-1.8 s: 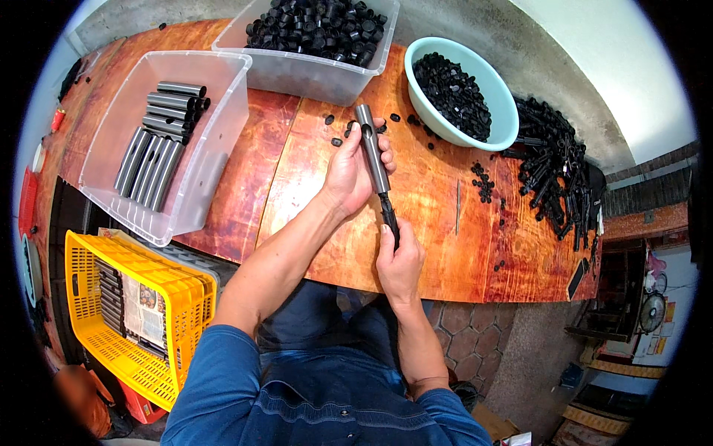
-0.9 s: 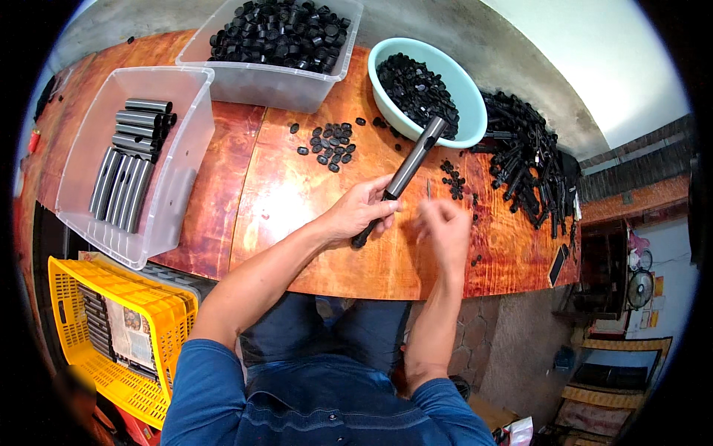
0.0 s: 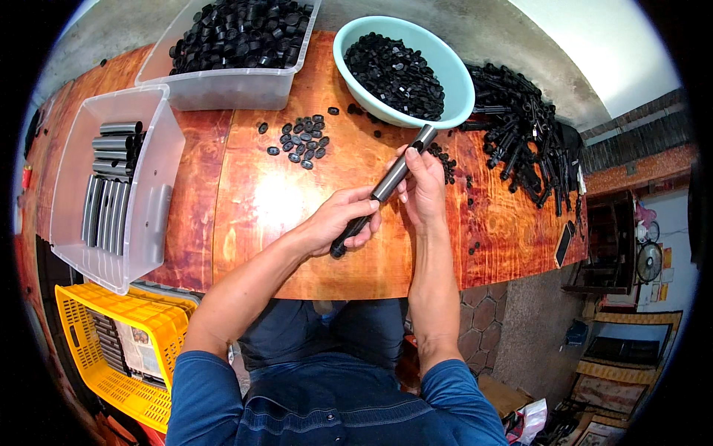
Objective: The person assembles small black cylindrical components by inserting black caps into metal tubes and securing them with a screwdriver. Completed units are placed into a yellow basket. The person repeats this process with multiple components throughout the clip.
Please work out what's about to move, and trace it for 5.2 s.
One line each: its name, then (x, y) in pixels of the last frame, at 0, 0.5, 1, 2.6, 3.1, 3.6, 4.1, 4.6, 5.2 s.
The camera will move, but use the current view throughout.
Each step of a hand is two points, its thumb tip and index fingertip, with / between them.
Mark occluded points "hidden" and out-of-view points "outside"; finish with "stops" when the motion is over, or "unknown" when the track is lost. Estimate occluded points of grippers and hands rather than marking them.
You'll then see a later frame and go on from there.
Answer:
grey metal tube with side hole: (403, 164) (401, 165) (399, 162) (334, 234) (296, 229) (320, 245) (330, 254) (327, 254) (354, 273)
long black plastic insert: (352, 231) (351, 232) (353, 231) (369, 311) (350, 288) (355, 296) (362, 298) (358, 300) (369, 329)
left hand: (376, 201)/(390, 200) (373, 201)/(385, 202) (371, 184)/(390, 198) (290, 190)/(336, 192) (257, 197)/(297, 192) (275, 209)/(318, 203) (286, 215)/(330, 206) (283, 219)/(327, 212) (317, 227)/(360, 235)
right hand: (411, 148)/(401, 153) (407, 148)/(399, 156) (402, 149)/(389, 149) (425, 322)/(420, 252) (436, 340)/(426, 262) (429, 325)/(428, 244) (354, 299)/(362, 282) (351, 300)/(364, 284) (417, 300)/(394, 262)

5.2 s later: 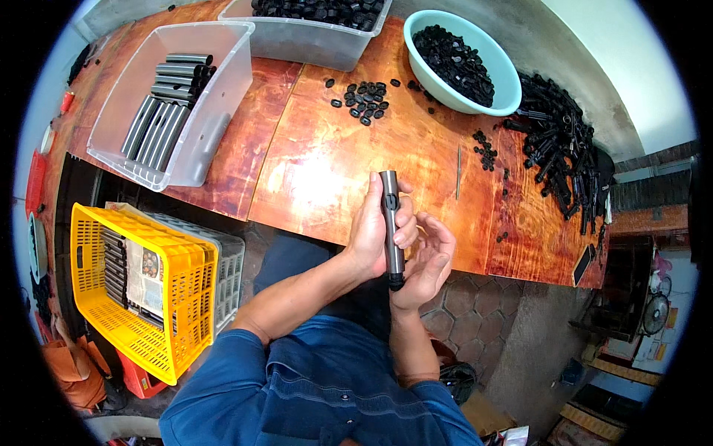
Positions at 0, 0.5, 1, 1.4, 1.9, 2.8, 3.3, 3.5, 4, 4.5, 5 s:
grey metal tube with side hole: (392, 223) (393, 226) (394, 231) (396, 217) (383, 202) (416, 161) (424, 170) (420, 160) (415, 130) (424, 135) (415, 131)
long black plastic insert: (396, 281) (398, 281) (400, 286) (408, 268) (396, 251) hidden hidden hidden hidden hidden (376, 152)
left hand: (366, 172)/(405, 188) (366, 178)/(405, 190) (366, 184)/(407, 197) (369, 172)/(403, 180) (360, 157)/(390, 166) (416, 183)/(420, 167) (420, 189)/(410, 181) (422, 175)/(413, 171) (415, 150)/(415, 145) (389, 151)/(393, 133) (374, 159)/(386, 134)
right hand: (449, 256)/(431, 220) (459, 257)/(427, 226) (461, 250)/(429, 230) (465, 223)/(431, 208) (445, 220)/(424, 211) (397, 161)/(398, 146) (404, 157)/(406, 151) (404, 150)/(406, 143) (434, 117)/(424, 105) (453, 122)/(449, 120) (446, 125)/(436, 116)

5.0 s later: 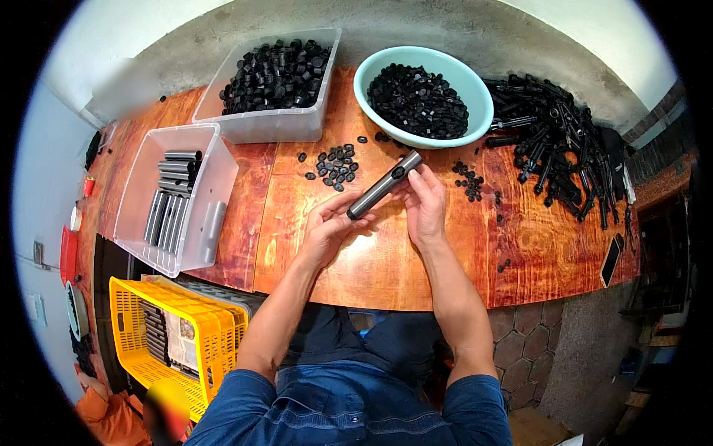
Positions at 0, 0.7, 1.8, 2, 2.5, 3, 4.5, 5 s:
grey metal tube with side hole: (384, 185) (366, 211) (363, 211) (366, 212) (367, 212) (362, 212) (356, 207) (349, 203)
long black plastic insert: (351, 215) (351, 252) (362, 253) (364, 254) (364, 254) (356, 254) (360, 251) (357, 247)
thin metal rod tool: (439, 213) (439, 213) (424, 217) (400, 208) (386, 208) (372, 209) (428, 206) (426, 207)
left hand: (351, 222)/(361, 194) (361, 211)/(371, 198) (361, 200)/(371, 188) (365, 203)/(374, 187) (367, 204)/(376, 187) (366, 203)/(376, 193) (345, 188)/(361, 185) (342, 186)/(352, 184)
right hand: (413, 171)/(402, 164) (387, 183)/(383, 179) (433, 211)/(435, 207) (412, 210)/(412, 205) (395, 216)/(396, 209) (383, 220)/(382, 213) (434, 232)/(424, 220) (433, 232)/(424, 217)

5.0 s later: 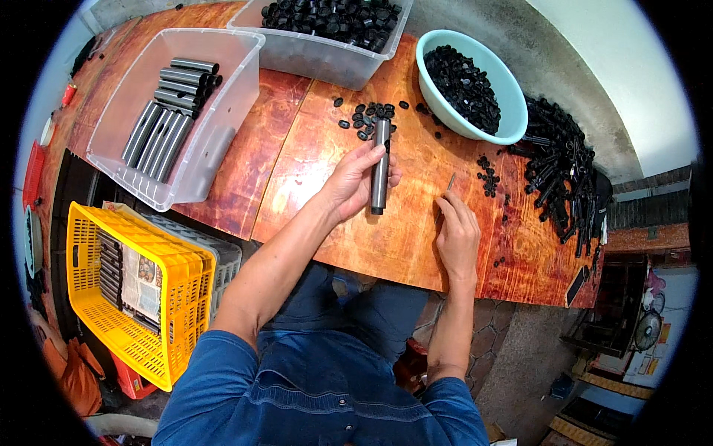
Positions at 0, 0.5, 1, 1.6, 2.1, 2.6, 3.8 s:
grey metal tube with side hole: (380, 164) (389, 159) (432, 151) (412, 143) (411, 138) (397, 146) (397, 160)
round black end cap: hidden hidden hidden hidden hidden (397, 93) (384, 126)
left hand: (380, 145)/(387, 146) (387, 164)/(398, 139) (334, 78)/(334, 70) (338, 52)/(341, 45) (346, 26)/(349, 14) (388, 91)/(385, 80) (382, 115)/(412, 121)
right hand: (448, 214)/(445, 197) (384, 184)/(396, 163) (413, 158)/(428, 150) (407, 157)/(424, 146) (407, 156)/(422, 143) (397, 171)/(413, 149) (392, 178)/(404, 162)

